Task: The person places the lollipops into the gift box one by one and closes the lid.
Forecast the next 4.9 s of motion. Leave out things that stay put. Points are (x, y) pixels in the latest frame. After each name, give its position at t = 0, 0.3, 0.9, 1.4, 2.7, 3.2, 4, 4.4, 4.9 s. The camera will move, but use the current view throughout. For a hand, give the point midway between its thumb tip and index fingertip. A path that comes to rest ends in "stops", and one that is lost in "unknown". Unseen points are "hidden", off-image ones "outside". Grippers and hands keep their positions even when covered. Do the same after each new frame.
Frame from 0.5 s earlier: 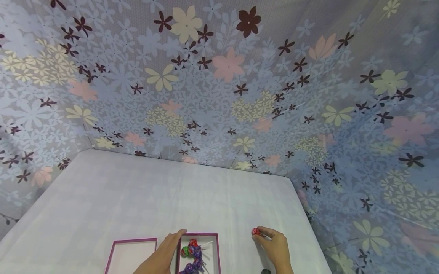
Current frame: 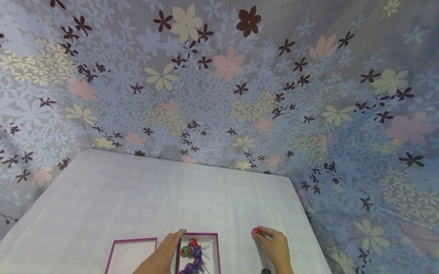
red lollipop: (255, 231) (254, 229) (240, 227) (226, 224) (199, 239) (193, 245) stops
right hand: (260, 229) (258, 228) (244, 226) (230, 224) (203, 239) (198, 244) (199, 250) stops

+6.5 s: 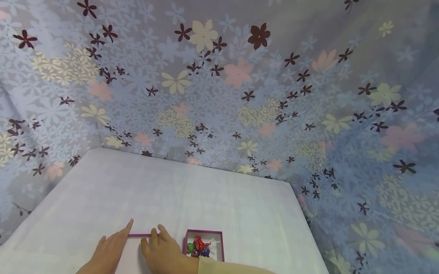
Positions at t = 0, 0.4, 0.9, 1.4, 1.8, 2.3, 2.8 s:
pink gift box lid: (136, 255) (135, 255) (149, 246) (205, 241) (213, 251) (206, 250) hidden
left hand: (142, 244) (143, 245) (145, 236) (190, 238) (205, 248) (200, 248) unknown
right hand: (151, 249) (153, 247) (168, 245) (223, 229) unknown

